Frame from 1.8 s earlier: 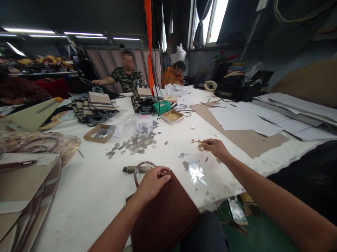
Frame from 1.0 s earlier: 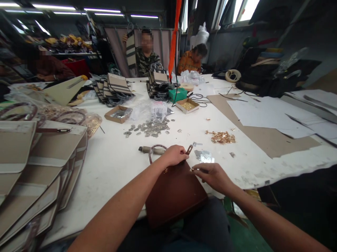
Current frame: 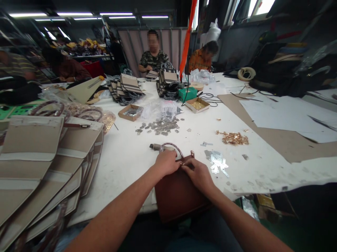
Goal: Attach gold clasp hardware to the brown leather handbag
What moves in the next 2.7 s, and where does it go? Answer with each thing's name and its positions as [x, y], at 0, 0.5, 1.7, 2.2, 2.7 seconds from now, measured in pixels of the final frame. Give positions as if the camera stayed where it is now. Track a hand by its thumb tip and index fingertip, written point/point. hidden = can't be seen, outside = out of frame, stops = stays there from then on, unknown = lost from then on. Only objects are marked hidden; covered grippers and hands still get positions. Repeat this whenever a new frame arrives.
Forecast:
small gold clasp: [182, 163] [194, 160] [195, 164] [193, 166] hidden
left hand: [182, 162]/[176, 160] [187, 164]/[180, 165] [190, 168]/[192, 167] [191, 169]/[192, 168] [191, 171]/[195, 172]
right hand: [184, 165]/[185, 166] [197, 161]/[195, 159] [199, 166]/[196, 165] [198, 169]/[194, 165] [199, 171]/[196, 170]

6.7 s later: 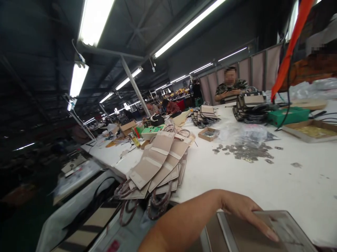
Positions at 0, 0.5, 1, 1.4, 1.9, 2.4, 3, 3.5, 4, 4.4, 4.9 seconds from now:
brown leather handbag with beige lining: [247, 235] [247, 228] outside outside outside [228, 233] [232, 243] [230, 242] [224, 229] [225, 233] [227, 241]
gray hand tool with black end: hidden hidden outside outside [325, 233] [332, 249] hidden hidden outside outside [319, 223]
silver metal backing plate: hidden hidden hidden hidden hidden hidden hidden hidden hidden outside [292, 218]
left hand: [265, 249]/[272, 240] [263, 242]/[294, 244] [281, 214]/[286, 196] [275, 207]/[289, 196] [280, 211]/[283, 207] [284, 216]/[290, 213] [298, 246]/[294, 223] [296, 245]/[299, 227] [294, 242]/[292, 220] [293, 242]/[292, 221] [296, 246]/[291, 222]

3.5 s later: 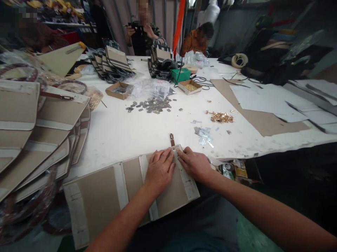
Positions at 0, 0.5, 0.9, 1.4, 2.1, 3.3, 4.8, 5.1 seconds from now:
brown leather handbag with beige lining: [134, 195] [129, 189] [130, 191] [132, 196] [131, 197] [134, 191] [136, 194] [136, 195]
gray hand tool with black end: hidden [218, 145] [218, 143] [182, 147] [179, 149] [187, 145] [165, 144] [173, 150]
silver metal backing plate: hidden hidden [210, 144] [172, 150] [172, 151] [176, 152] [174, 155] [174, 155]
left hand: [173, 164]/[175, 153] [172, 164]/[173, 151] [172, 164]/[173, 152] [173, 166]/[172, 153] [172, 163]/[174, 153] [173, 155]/[174, 154] [169, 149]/[166, 154] [169, 149]/[166, 152]
right hand: [180, 160]/[177, 152] [213, 145]/[214, 146] [213, 145]/[213, 147] [178, 153]/[175, 154] [177, 152]/[175, 154] [189, 130]/[190, 141] [156, 141]/[164, 149] unknown

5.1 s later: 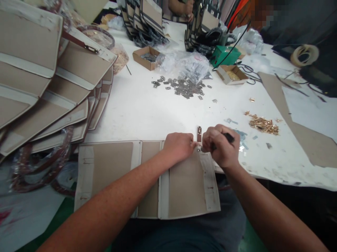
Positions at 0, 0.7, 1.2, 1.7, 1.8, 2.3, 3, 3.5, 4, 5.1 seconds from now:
brown leather handbag with beige lining: [148, 179] [151, 174] [155, 179] [152, 173] [152, 171] [150, 170] [148, 172] [149, 166] [147, 164] [149, 172]
gray hand tool with black end: [216, 148] [222, 163] [216, 162] [220, 172] [223, 171] [220, 168] [212, 170] [212, 166] [251, 139] [218, 164]
silver metal backing plate: [199, 149] [203, 144] [208, 150] [205, 147] [205, 146] [204, 145] [203, 145] [202, 144] [202, 145] [205, 147]
silver metal backing plate: hidden hidden hidden hidden hidden hidden hidden hidden [239, 136] [206, 167]
left hand: [195, 141]/[190, 143] [199, 137]/[192, 138] [214, 217]/[213, 173] [202, 210]/[211, 176] [203, 209]/[211, 176] [199, 207]/[210, 174] [198, 205]/[207, 175] [192, 197]/[208, 174] [190, 198]/[208, 175] [201, 212]/[207, 177]

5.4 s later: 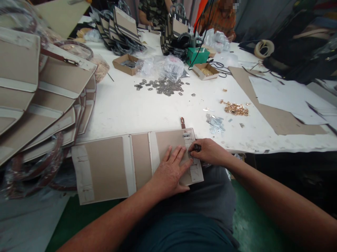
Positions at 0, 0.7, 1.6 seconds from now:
gray hand tool with black end: [197, 148] [196, 148] [212, 147]
right hand: [194, 153]/[190, 153] [192, 152]/[189, 151] [199, 142]/[198, 144]

